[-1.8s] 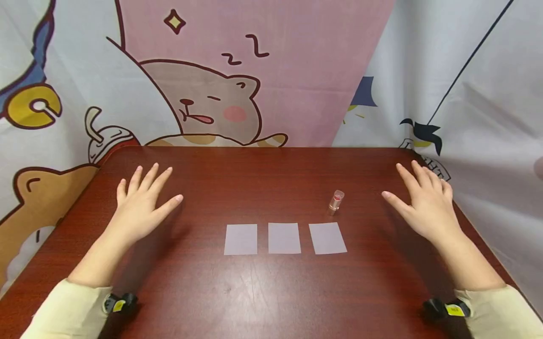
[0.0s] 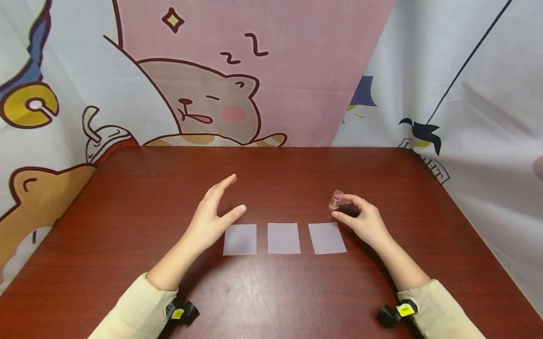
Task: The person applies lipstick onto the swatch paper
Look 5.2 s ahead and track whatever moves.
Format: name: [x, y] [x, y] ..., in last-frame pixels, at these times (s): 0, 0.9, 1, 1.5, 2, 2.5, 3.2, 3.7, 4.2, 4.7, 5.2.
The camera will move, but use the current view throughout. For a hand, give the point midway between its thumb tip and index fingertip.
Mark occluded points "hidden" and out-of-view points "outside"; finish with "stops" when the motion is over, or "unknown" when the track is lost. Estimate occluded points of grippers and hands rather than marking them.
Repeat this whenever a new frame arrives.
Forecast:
gold tube of red lipstick: [333, 205] [335, 204] [334, 203] [325, 206] [318, 211] [314, 215] [309, 223] [309, 224] [309, 224] [309, 222] [312, 219]
clear plastic lipstick cap: [336, 199] [337, 197] [337, 196] [327, 198] [317, 202] [310, 207] [302, 215] [299, 217] [298, 216] [297, 215] [289, 204]
left hand: [246, 192] [272, 191] [273, 190] [274, 189] [285, 194] [299, 199] [307, 213] [305, 217] [304, 216] [302, 214] [290, 203]
right hand: [343, 206] [340, 208] [340, 207] [332, 210] [326, 215] [321, 220] [316, 228] [315, 229] [315, 227] [316, 227] [321, 224]

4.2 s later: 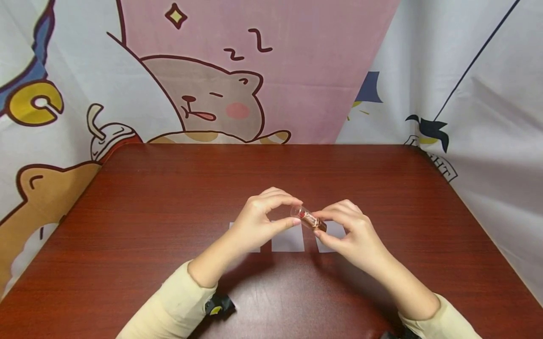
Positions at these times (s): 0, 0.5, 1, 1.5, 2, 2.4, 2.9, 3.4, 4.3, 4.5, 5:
clear plastic lipstick cap: [303, 214] [302, 213] [293, 202] [283, 193] [270, 186] [258, 180] [245, 175] [238, 174] [232, 181] [231, 184] [232, 190]
left hand: [308, 214] [307, 213] [294, 201] [281, 191] [270, 182] [258, 175] [247, 171] [241, 170] [237, 178] [237, 181] [239, 187]

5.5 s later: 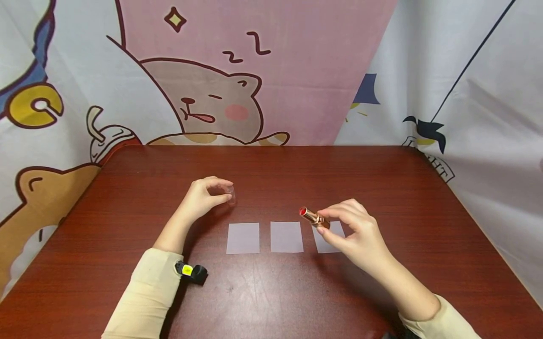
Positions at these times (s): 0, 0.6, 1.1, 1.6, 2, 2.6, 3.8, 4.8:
left hand: [236, 191] [237, 195] [237, 194] [236, 188] [241, 183] [252, 181] [289, 207] [307, 223]

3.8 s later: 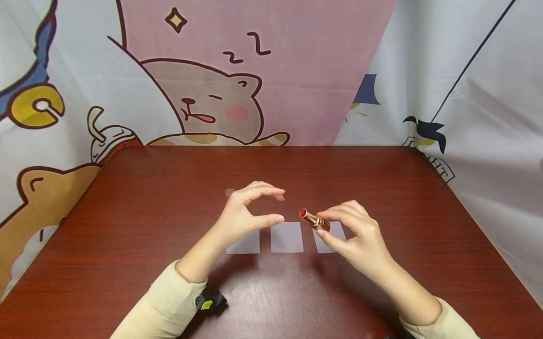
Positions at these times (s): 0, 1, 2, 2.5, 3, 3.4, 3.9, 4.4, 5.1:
gold tube of red lipstick: [314, 220] [311, 224] [306, 227] stops
left hand: [289, 207] [307, 223] stops
right hand: [324, 225] [321, 228] [316, 232] stops

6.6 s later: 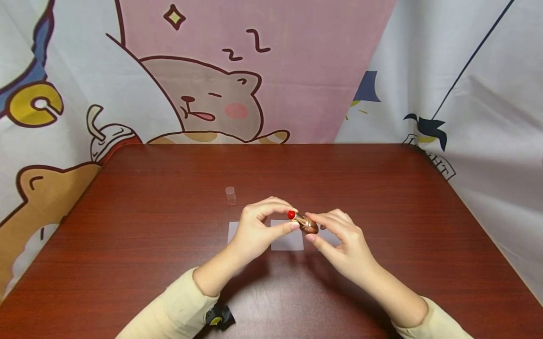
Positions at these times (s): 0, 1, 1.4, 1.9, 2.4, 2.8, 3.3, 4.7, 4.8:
gold tube of red lipstick: [304, 222] [305, 220] [305, 219] [300, 218] [288, 218] [276, 219] [267, 224] [262, 227] [261, 227]
left hand: [303, 220] [294, 218] [272, 217] [251, 220] [241, 231] [239, 231] [240, 235] unknown
right hand: [314, 226] [317, 225] [317, 224] [313, 222] [301, 222] [289, 224] [278, 227] [267, 229] [266, 229]

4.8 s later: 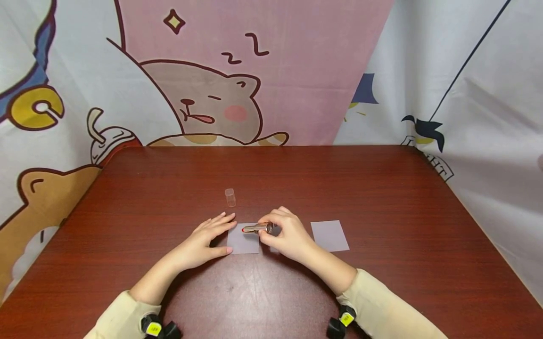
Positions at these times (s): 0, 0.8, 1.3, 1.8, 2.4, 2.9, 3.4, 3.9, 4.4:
gold tube of red lipstick: [260, 229] [258, 229] [257, 229] [258, 230] [261, 233] [264, 232] [269, 227] [274, 224] [279, 222]
right hand: [265, 231] [262, 230] [262, 231] [262, 232] [266, 236] [270, 234] [276, 228] [283, 226] [289, 224]

